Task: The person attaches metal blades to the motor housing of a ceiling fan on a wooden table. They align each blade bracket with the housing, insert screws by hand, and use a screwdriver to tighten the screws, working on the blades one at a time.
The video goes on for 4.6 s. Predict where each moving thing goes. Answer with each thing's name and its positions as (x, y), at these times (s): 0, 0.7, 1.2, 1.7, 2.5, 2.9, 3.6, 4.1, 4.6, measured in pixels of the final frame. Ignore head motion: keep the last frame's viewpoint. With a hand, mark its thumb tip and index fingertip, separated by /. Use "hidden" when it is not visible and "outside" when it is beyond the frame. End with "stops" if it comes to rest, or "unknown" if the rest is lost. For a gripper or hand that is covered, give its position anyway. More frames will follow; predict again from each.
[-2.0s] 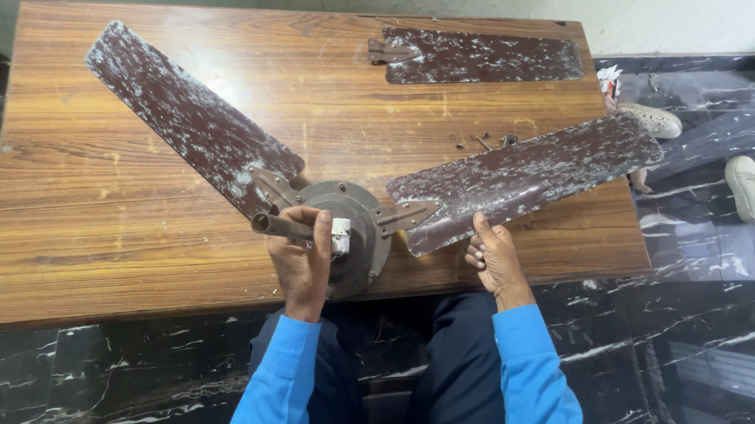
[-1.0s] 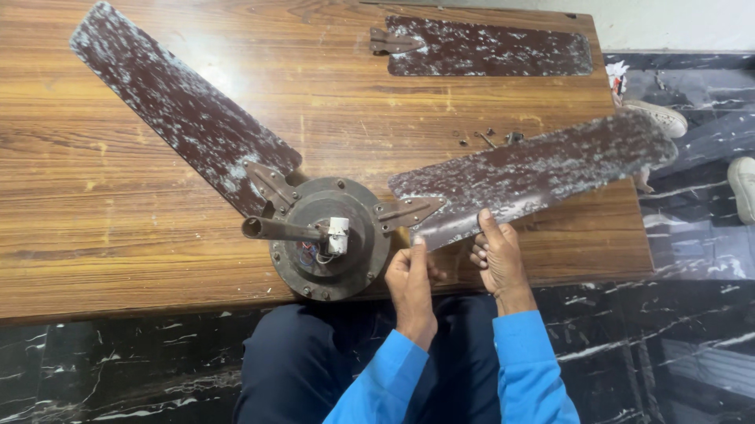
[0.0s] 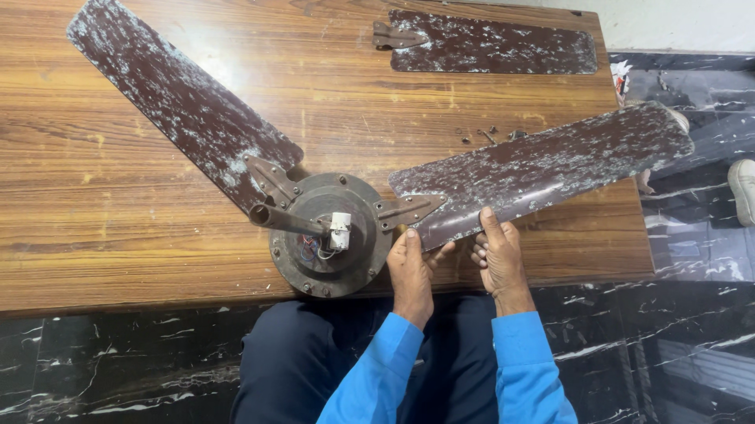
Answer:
brown speckled fan blade: (538, 172) (530, 167) (523, 158) (519, 161) (520, 155) (520, 153) (518, 154) (513, 153) (510, 153)
left hand: (408, 228)/(435, 225) (415, 223)/(438, 219) (419, 213)/(441, 209) (420, 213)/(441, 209) (419, 213)/(441, 211) (419, 214)/(439, 209) (416, 214)/(434, 216) stops
right hand: (488, 209)/(487, 228) (491, 201)/(485, 221) (491, 189)/(486, 209) (490, 190)/(480, 209) (512, 191)/(495, 184) (465, 186)/(449, 179) (402, 181)/(397, 176) (389, 192)/(384, 185) (386, 196)/(382, 191)

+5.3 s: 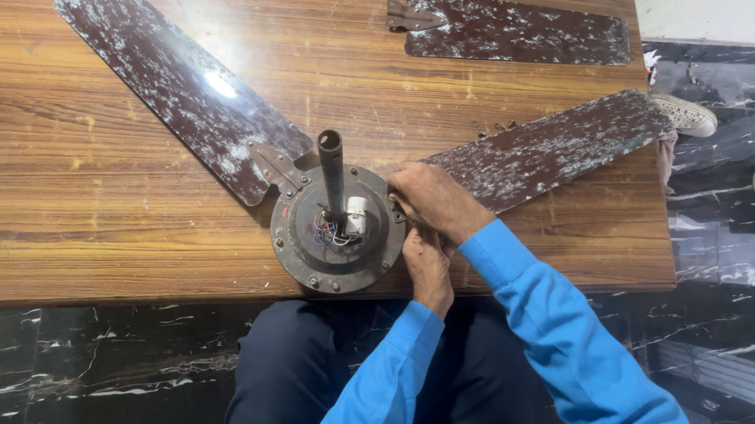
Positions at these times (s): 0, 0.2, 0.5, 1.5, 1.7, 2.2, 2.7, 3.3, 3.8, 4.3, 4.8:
brown speckled fan blade: (534, 154) (534, 154) (534, 155) (531, 158) (529, 155) (529, 157) (528, 158) (526, 159) (526, 159) (522, 162) (530, 174)
right hand: (391, 197)/(396, 192) (391, 196)/(398, 190) (389, 196)/(401, 191) (392, 194)/(398, 190) (383, 196)/(398, 191) (385, 199)/(393, 184) (380, 195)/(398, 190) (386, 198)/(397, 190) (382, 196)/(394, 188) (403, 181)/(420, 186) (489, 251)/(508, 241)

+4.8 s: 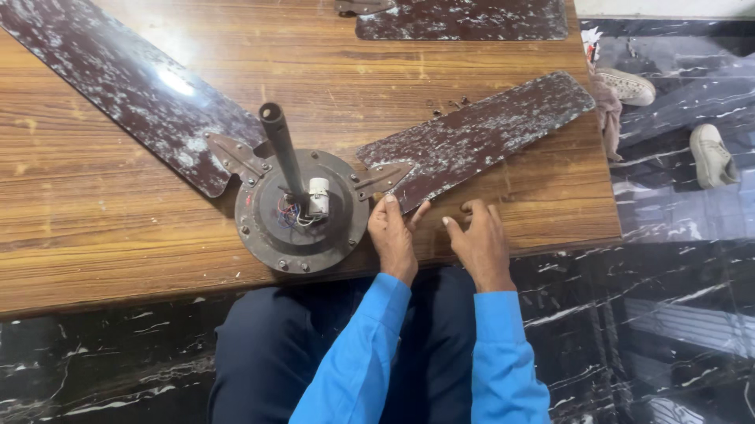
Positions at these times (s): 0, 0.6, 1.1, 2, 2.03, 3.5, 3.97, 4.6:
yellow-handled screwdriver: hidden hidden (440, 215) (435, 189) (430, 186) (356, 178) (350, 181) (338, 164)
left hand: (386, 194)/(409, 190) (387, 196)/(407, 191) (386, 199)/(408, 194) (293, 222)/(263, 190) (295, 220)/(261, 187) (291, 210)/(280, 203) stops
right hand: (447, 218)/(464, 208) (426, 209)/(444, 187) (447, 227)/(457, 225) (459, 187)/(456, 165) (454, 184)/(451, 162) (379, 185)/(362, 158) (370, 187)/(355, 162) (349, 185)/(337, 174)

